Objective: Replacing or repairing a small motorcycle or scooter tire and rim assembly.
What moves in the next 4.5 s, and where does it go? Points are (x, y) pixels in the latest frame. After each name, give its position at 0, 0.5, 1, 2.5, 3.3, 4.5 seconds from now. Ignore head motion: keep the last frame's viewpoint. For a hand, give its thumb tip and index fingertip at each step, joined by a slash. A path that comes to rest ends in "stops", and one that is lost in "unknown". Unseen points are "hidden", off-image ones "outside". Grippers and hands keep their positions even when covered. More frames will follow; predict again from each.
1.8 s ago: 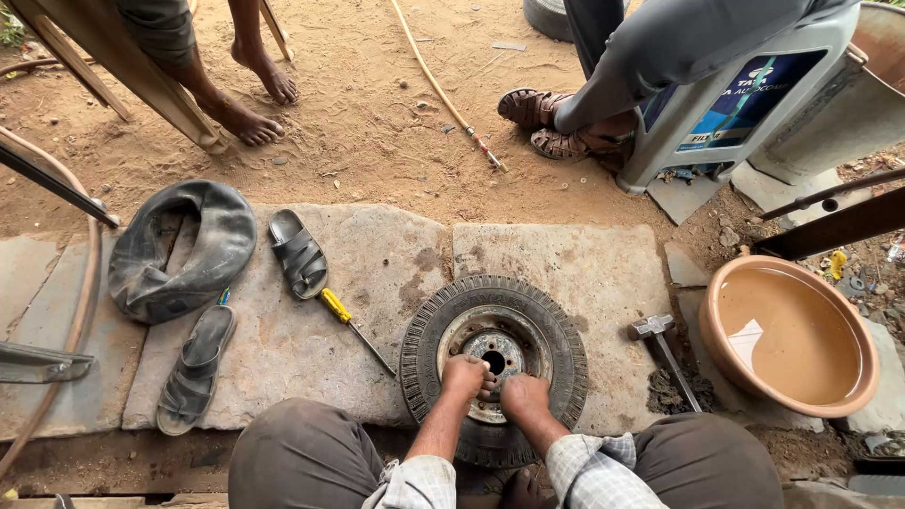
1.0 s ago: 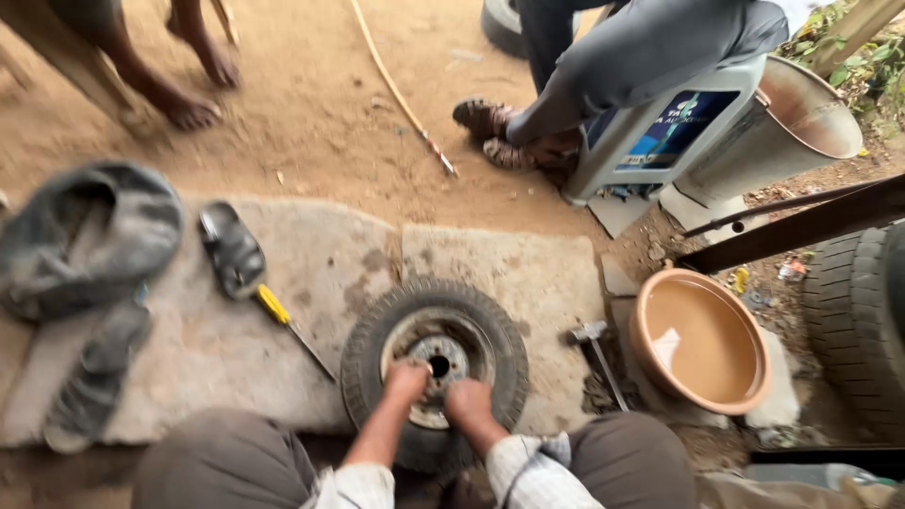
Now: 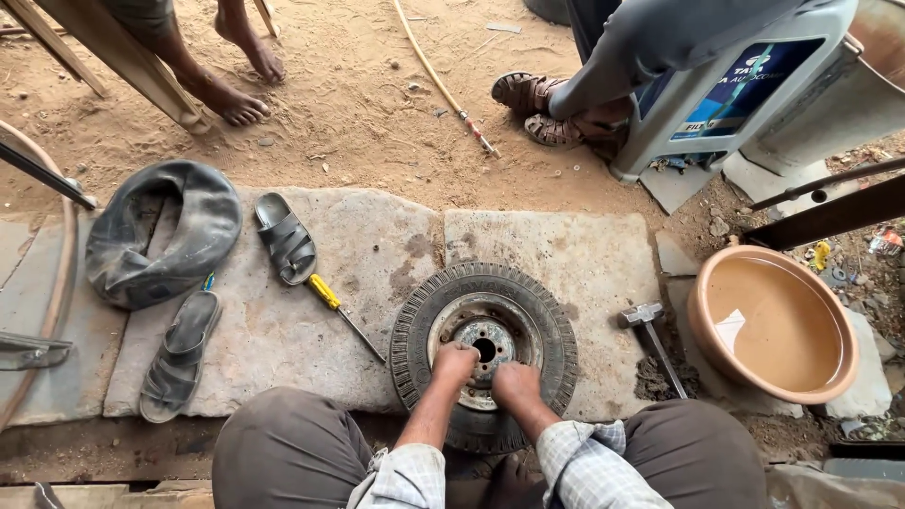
handful of rusty nuts: hidden hidden hidden (453, 348) (439, 339) (428, 355)
left hand: (476, 355)/(475, 355) (474, 353)/(474, 354) (476, 352)/(472, 354) (446, 337)/(453, 331) (430, 326)/(435, 319) (424, 349)/(425, 335)
right hand: (503, 383)/(504, 383) (502, 383)/(502, 382) (483, 359)/(482, 349) (523, 309)/(512, 305) (489, 365)/(489, 357) (466, 386)/(466, 374)

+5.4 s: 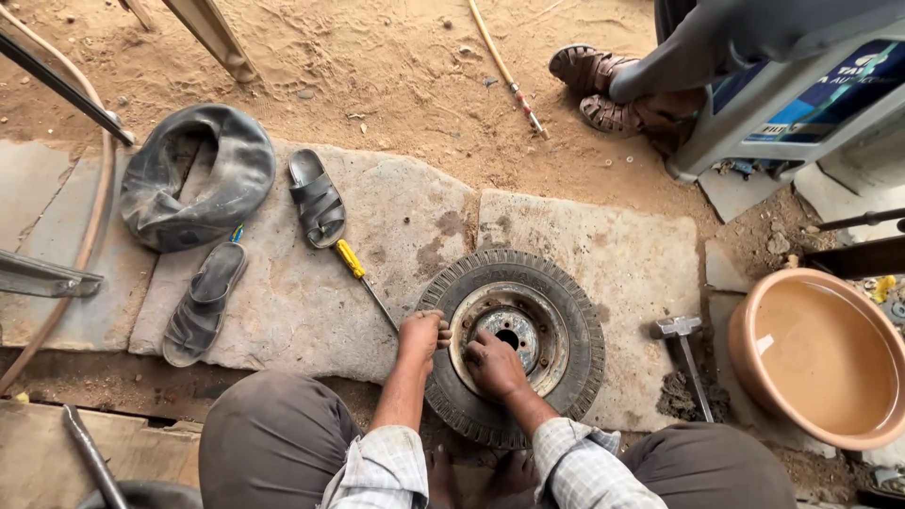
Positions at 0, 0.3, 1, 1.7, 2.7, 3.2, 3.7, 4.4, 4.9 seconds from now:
left hand: (437, 317)/(442, 311) (439, 321)/(443, 315) (442, 318)/(445, 318) (443, 320)/(446, 319) (439, 326)/(444, 318) (446, 327)/(449, 315) (437, 312)/(451, 319) (441, 316)/(451, 319) (453, 311)/(471, 324)
right hand: (467, 362)/(470, 356) (469, 359)/(470, 351) (470, 363)/(469, 356) (470, 361)/(467, 354) (471, 364)/(472, 355) (471, 363)/(471, 357) (475, 364)/(469, 355) (475, 362)/(466, 352) (462, 339)/(469, 339)

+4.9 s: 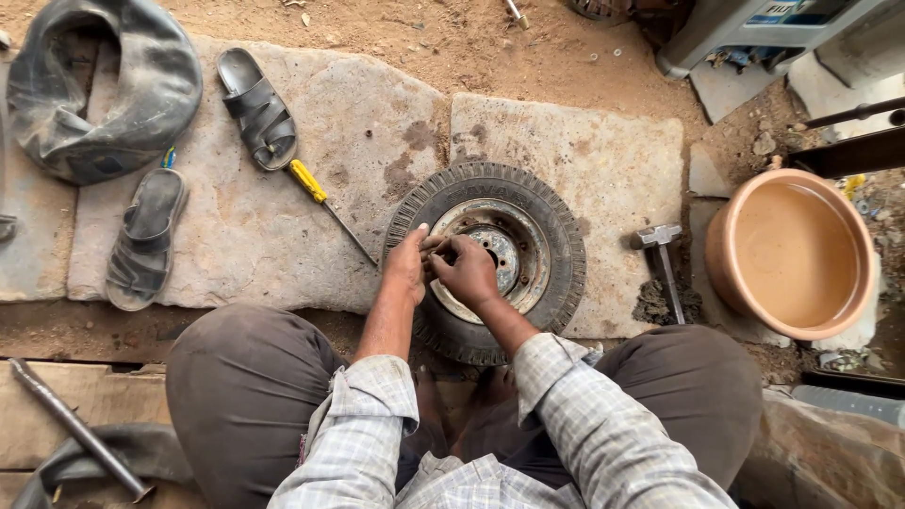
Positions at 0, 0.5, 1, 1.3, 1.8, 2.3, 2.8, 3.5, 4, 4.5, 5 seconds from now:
small scooter tire with metal rim: (484, 262) (484, 262) (480, 265) (485, 265) (475, 269) stops
left hand: (421, 226)/(442, 238) (410, 235)/(404, 242) (380, 240)/(372, 261) (380, 239)/(374, 262) (372, 239)/(363, 246) (486, 287)/(467, 293) (485, 280)/(470, 279) (477, 270)/(465, 273) (478, 267)/(463, 269) (476, 265)/(462, 270) (476, 258)/(459, 261)
right hand: (432, 255)/(440, 255) (497, 233)/(490, 222) (514, 217)/(512, 211) (499, 230)/(506, 230) (492, 229)/(491, 231) (490, 233)/(485, 232) (489, 237)/(486, 237) stops

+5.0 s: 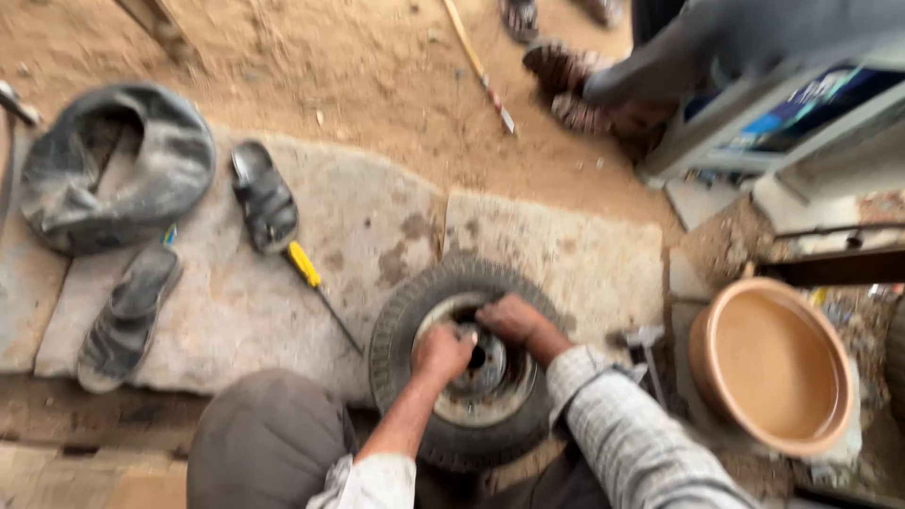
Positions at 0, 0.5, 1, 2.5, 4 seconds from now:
small scooter tire with metal rim: (471, 359) (487, 370) (482, 367) stops
left hand: (475, 337)/(459, 340) (481, 337)/(475, 326) (507, 331)/(498, 322) (504, 326)/(495, 322) (504, 324)/(491, 318)
right hand: (489, 323)/(488, 320) (564, 342)/(592, 343) (563, 349)/(590, 359) stops

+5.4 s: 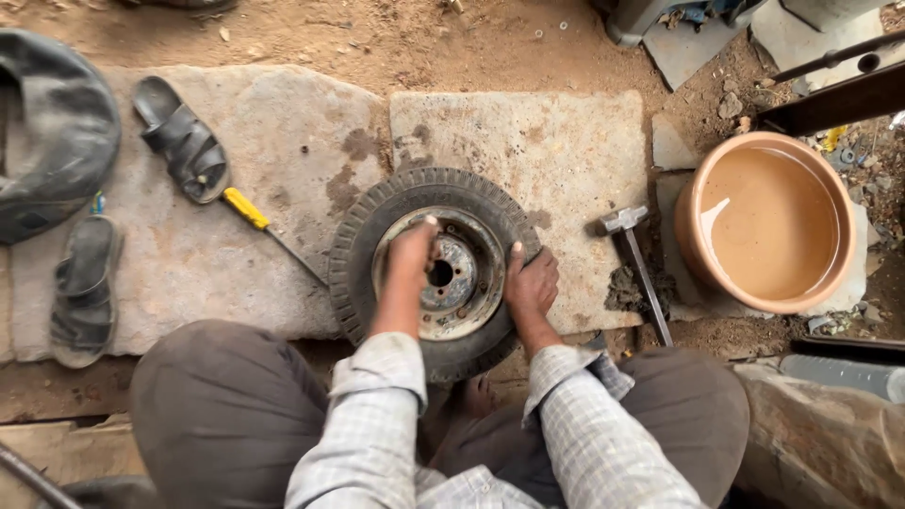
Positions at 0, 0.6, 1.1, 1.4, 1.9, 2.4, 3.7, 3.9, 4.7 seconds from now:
small scooter tire with metal rim: (438, 273) (451, 286) stops
left hand: (429, 222)/(432, 231) (405, 243)/(432, 247) (377, 270)/(383, 273) (393, 265)/(395, 269) (397, 272)/(400, 273) (388, 268)/(393, 266) (382, 271)/(388, 273) stops
right hand: (515, 246)/(546, 252) (426, 294)/(425, 281) (439, 311)/(448, 304) (446, 318)/(445, 311) (429, 317)/(457, 321) (443, 314)/(459, 310) stops

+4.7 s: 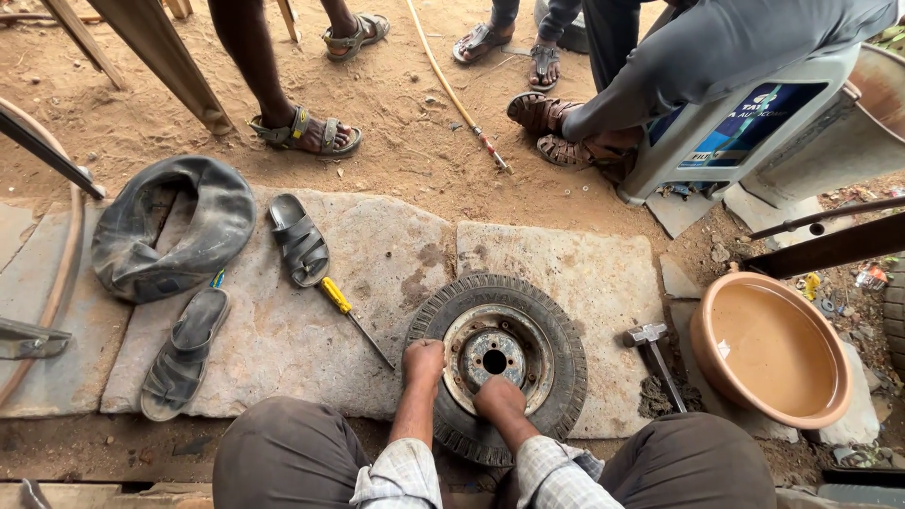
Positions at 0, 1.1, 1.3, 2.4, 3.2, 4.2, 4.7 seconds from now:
left hand: (439, 346)/(444, 349) (440, 344)/(444, 347) (445, 348)/(450, 352) (447, 333)/(462, 341) (466, 364)/(467, 370) (447, 348)/(410, 334) (446, 349)/(409, 336)
right hand: (486, 395)/(491, 393) (485, 403)/(495, 398) (490, 393)/(495, 390) (487, 408)/(493, 405) (478, 376)/(478, 370) (476, 344)/(485, 341) (474, 346)/(485, 344)

